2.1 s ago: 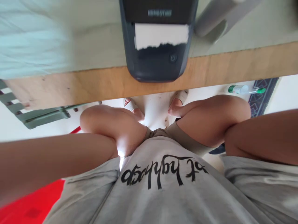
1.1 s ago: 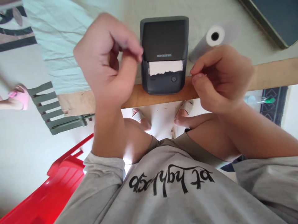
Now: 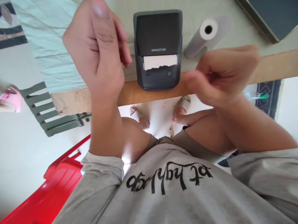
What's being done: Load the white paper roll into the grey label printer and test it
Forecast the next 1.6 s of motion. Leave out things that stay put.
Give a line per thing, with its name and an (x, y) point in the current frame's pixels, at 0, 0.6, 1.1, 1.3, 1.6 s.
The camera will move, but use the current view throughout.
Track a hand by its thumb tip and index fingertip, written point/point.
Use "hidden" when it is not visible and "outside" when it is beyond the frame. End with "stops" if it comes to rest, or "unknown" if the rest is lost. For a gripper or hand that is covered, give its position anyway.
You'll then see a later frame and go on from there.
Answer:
grey label printer: (158, 50) (158, 49) (158, 49) (154, 44) (150, 40)
left hand: (90, 1)/(126, 37) (130, 47)/(141, 38) (133, 47)/(152, 40) unknown
right hand: (182, 73)/(208, 86) (182, 72)/(181, 51) (180, 70)/(181, 41) (180, 81)/(179, 42) (180, 86)/(183, 33)

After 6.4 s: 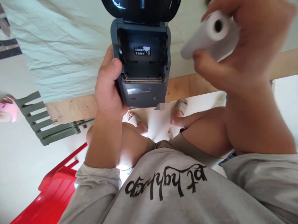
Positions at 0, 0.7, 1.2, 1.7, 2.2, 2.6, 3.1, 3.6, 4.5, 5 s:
grey label printer: (142, 59) (144, 66) (145, 72) (146, 70) (146, 65) (144, 63) stops
white paper roll: hidden hidden (143, 51) (146, 47) (146, 55) (147, 69) (149, 73) hidden hidden hidden
left hand: (118, 54)/(134, 48) (120, 62)/(134, 44) (138, 74)/(138, 45) (135, 66)/(133, 42) (127, 61)/(141, 52) (141, 81)/(137, 53) (149, 87)/(131, 36) (148, 95)/(129, 44) (115, 58)/(132, 39) (122, 65)/(128, 35)

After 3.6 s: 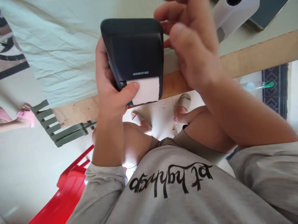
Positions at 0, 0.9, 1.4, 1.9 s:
left hand: (140, 93)/(117, 43) (101, 59)/(116, 37) (111, 66)/(111, 34) (97, 59)/(110, 35)
right hand: (173, 28)/outside (150, 79)/(141, 22) unknown

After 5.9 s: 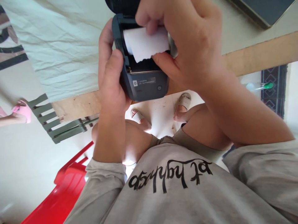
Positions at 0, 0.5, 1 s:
white paper roll with ribbed core: (146, 42) (150, 62) hidden
left hand: (119, 55)/(126, 21) (146, 83)/(120, 20) (145, 91)/(121, 26)

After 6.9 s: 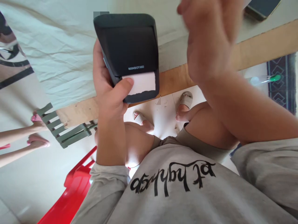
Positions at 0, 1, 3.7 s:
grey label printer: (129, 56) (125, 56) (120, 58)
left hand: (131, 88)/(109, 45) (93, 59)/(109, 41) (90, 58)/(105, 49)

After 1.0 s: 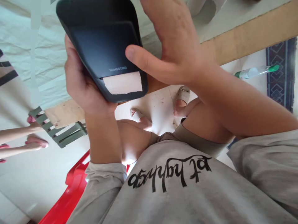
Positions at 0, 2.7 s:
grey label printer: (106, 47) (98, 49)
left hand: (68, 51)/(81, 27) (63, 49)/(73, 37)

